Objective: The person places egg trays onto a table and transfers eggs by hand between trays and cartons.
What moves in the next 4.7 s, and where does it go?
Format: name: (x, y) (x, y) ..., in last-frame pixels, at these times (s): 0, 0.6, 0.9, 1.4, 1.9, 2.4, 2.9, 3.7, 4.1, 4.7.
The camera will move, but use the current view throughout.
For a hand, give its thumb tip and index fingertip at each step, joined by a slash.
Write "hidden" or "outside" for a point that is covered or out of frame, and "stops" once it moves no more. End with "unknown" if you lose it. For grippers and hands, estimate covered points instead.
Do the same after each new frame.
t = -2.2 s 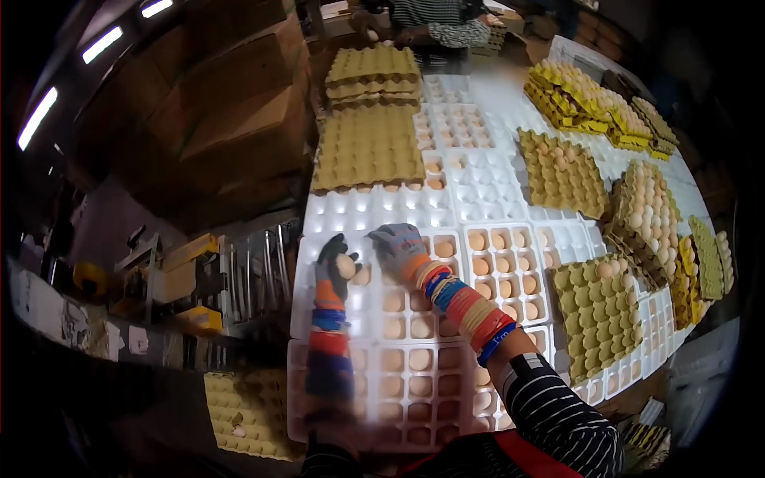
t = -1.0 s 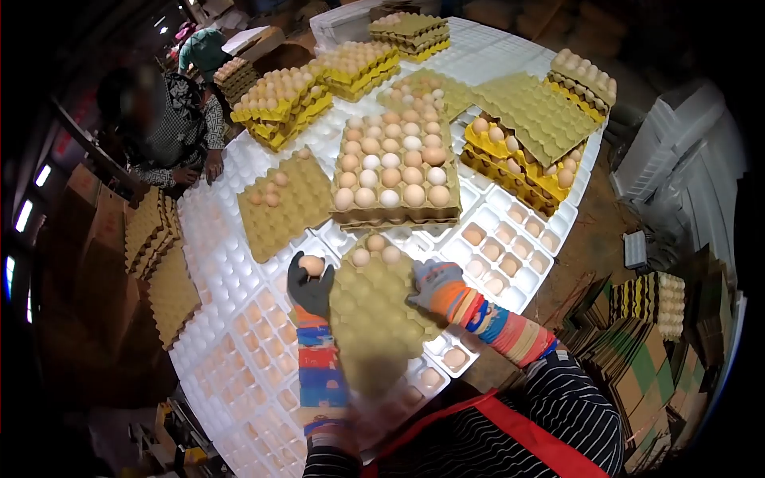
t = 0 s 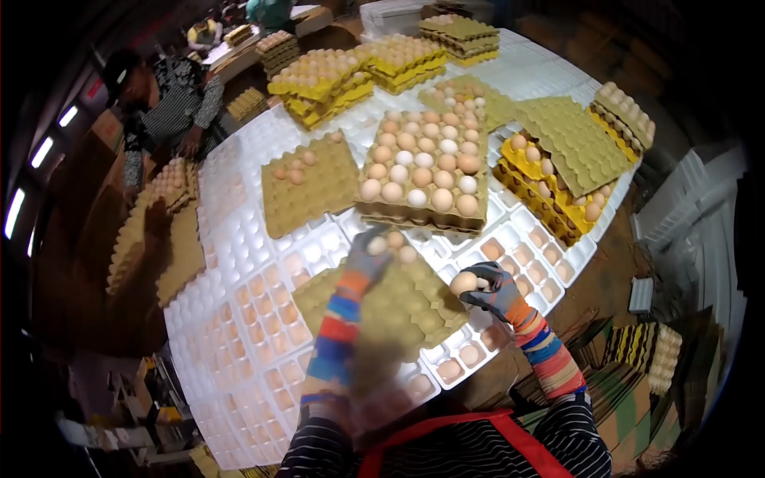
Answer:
handful of eggs: (377, 246) (309, 284) (196, 389) (187, 399) hidden hidden hidden hidden hidden hidden
handful of eggs: (466, 283) (379, 284) (234, 382) (186, 376) hidden hidden hidden hidden hidden hidden
light brown egg: (396, 240) (396, 240) (396, 240) (396, 240) (396, 240) (396, 240) (374, 240) (321, 210) (338, 176) (447, 224)
left hand: (389, 247)/(386, 230) (314, 295)/(299, 282) (202, 389)/(192, 386) (179, 386)/(181, 381) (192, 370)/(186, 365) (196, 369)/(182, 355) (329, 318)/(311, 291) (333, 220)/(316, 205) (347, 183)/(330, 172) (447, 239)/(433, 209)
right hand: (462, 300)/(462, 278) (383, 302)/(377, 289) (242, 393)/(229, 371) (190, 379)/(184, 370) (188, 368)/(185, 362) (383, 298)/(396, 277) (382, 241)/(380, 237) (423, 275)/(409, 263) (496, 295)/(487, 287) (439, 245)/(448, 202)

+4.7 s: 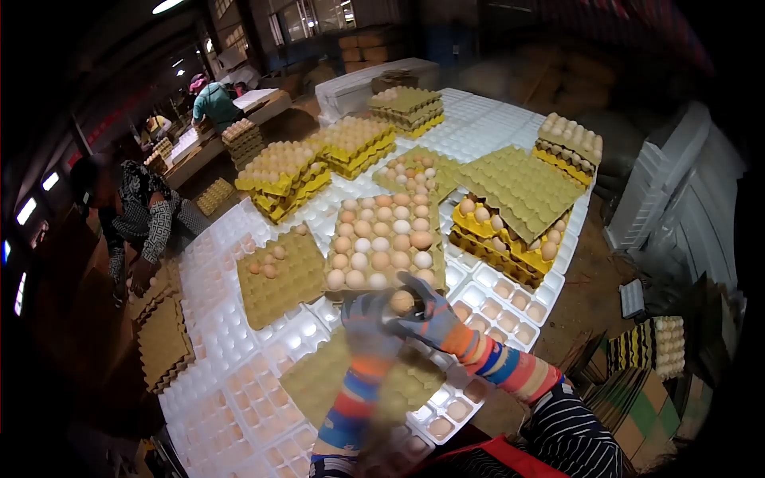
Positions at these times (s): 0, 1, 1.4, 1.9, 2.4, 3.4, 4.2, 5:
olive cardboard egg tray: (359, 380) (359, 380) (359, 380) (346, 384) (525, 163) (516, 184) stops
left hand: (405, 314)/(387, 291) (363, 384)/(338, 380) (327, 428)/(302, 431) (315, 445)/(307, 428) (501, 184)/(465, 163) (462, 290)/(445, 275) (323, 258)/(323, 249) (343, 242)/(331, 233)
right hand: (396, 322)/(400, 283) (384, 170)/(381, 161) (414, 360)/(419, 341) (435, 370)/(421, 334) (577, 194)/(583, 178) (519, 248)/(506, 234) (433, 235)/(419, 237) unknown

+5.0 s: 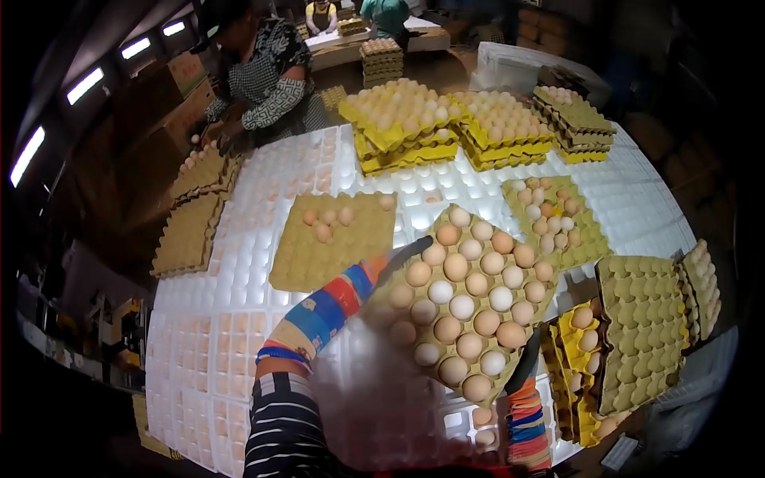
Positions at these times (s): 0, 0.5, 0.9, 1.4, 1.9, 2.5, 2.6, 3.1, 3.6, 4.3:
stack of cardboard egg trays with eggs: (469, 305) (443, 328) (336, 418) (315, 418) (307, 415) stops
handful of pale eggs: hidden hidden hidden hidden hidden (223, 459) (225, 458) (227, 463) (262, 476) (206, 444)
white egg: hidden hidden (418, 470) (418, 470) outside outside outside hidden hidden hidden
left hand: (423, 261)/(418, 236) (408, 286)/(415, 250) (266, 395)/(274, 363) (231, 413)/(236, 395) outside/(261, 465) (222, 452)/(227, 445) (239, 467)/(239, 457) (236, 474)/(233, 441) outside/(261, 463) (199, 440)/(220, 439)

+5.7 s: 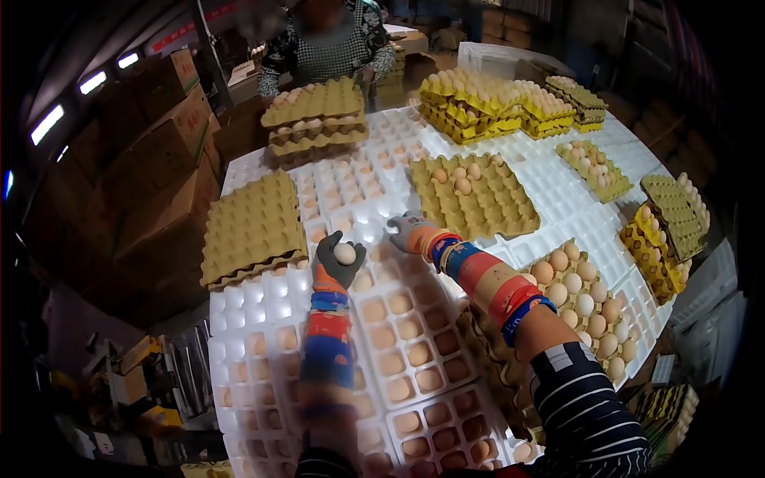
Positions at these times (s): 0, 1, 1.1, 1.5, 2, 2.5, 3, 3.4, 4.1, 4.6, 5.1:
handful of eggs: hidden (544, 378) (548, 377) (501, 368) (557, 336) (533, 310) (319, 326) (271, 296) hidden hidden hidden
handful of eggs: hidden hidden (574, 357) (583, 344) (584, 298) (617, 301) (448, 346) (334, 287) hidden hidden hidden
left hand: (358, 243)/(344, 229) (547, 393)/(548, 362) (550, 388)/(548, 360) (512, 346)/(509, 331) (555, 350)/(550, 308) (555, 336)/(542, 318) (339, 329)/(316, 320) (290, 303)/(276, 287) (292, 293)/(279, 274) (315, 289)/(303, 272) (526, 333)/(521, 294)
right hand: (394, 236)/(394, 233) (563, 374)/(559, 354) (577, 369)/(577, 344) (584, 360)/(583, 340) (583, 322)/(575, 309) (632, 310)/(610, 292) (455, 361)/(453, 325) (330, 307)/(331, 284) (290, 275)/(289, 263) (514, 322)/(508, 298) (607, 296)/(597, 288)

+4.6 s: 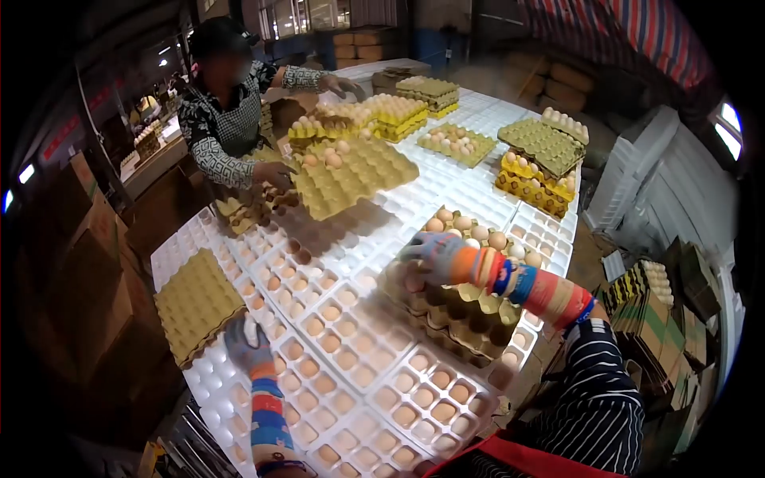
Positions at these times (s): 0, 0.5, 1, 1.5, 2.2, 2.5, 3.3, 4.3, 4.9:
handful of eggs: hidden (489, 234) (469, 216) (425, 219) (261, 344) (220, 355) hidden hidden hidden
handful of eggs: hidden (418, 283) (406, 259) (304, 321) (198, 377) (197, 393) hidden hidden hidden
left hand: (262, 325)/(248, 315) (429, 286)/(409, 260) (407, 274)/(389, 248) (409, 259)/(396, 246) (212, 371)/(198, 368) (188, 382)/(184, 377) (187, 399)/(177, 392) (206, 357)/(187, 348) (438, 224)/(427, 218)
right hand: (410, 279)/(397, 265) (471, 229)/(464, 229) (467, 222)/(450, 207) (431, 229)/(425, 214) (268, 354)/(261, 335) (224, 364)/(217, 346) (188, 381)/(175, 375) (450, 234)/(454, 232) (473, 240)/(471, 232)

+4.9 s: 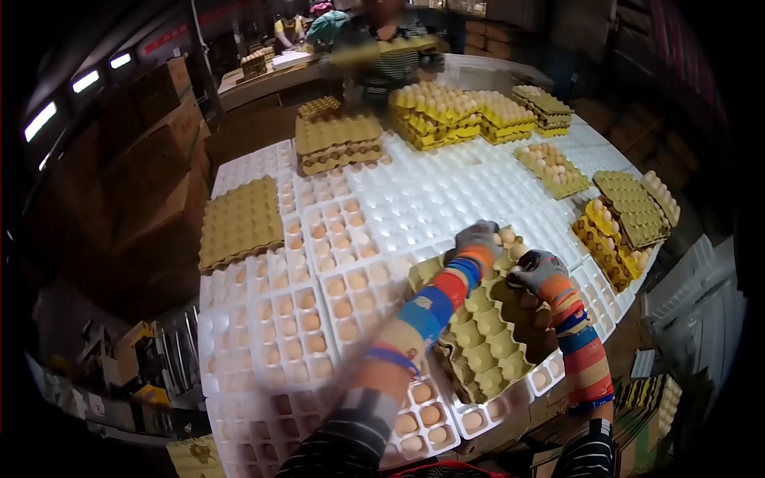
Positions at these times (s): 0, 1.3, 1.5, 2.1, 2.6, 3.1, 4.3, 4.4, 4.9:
handful of eggs: (521, 272) (596, 290) (573, 356) (441, 421) (470, 465) (593, 396) hidden hidden hidden
handful of eggs: hidden (534, 255) (352, 275) hidden hidden hidden hidden hidden hidden
left hand: (496, 241)/(488, 230) (530, 270)/(531, 250) (363, 288)/(347, 265) (212, 315)/(204, 305) (219, 331)/(209, 317) (425, 422)/(418, 408) (558, 350)/(548, 328) (559, 345)/(551, 331) (557, 328)/(550, 321)
right hand: (519, 274)/(521, 264) (606, 281)/(589, 269) (585, 342)/(567, 325) (467, 416)/(435, 393) (482, 464)/(459, 440) (599, 388)/(593, 385) (578, 335)/(570, 318) (578, 331)/(571, 317) (553, 312)/(545, 302)

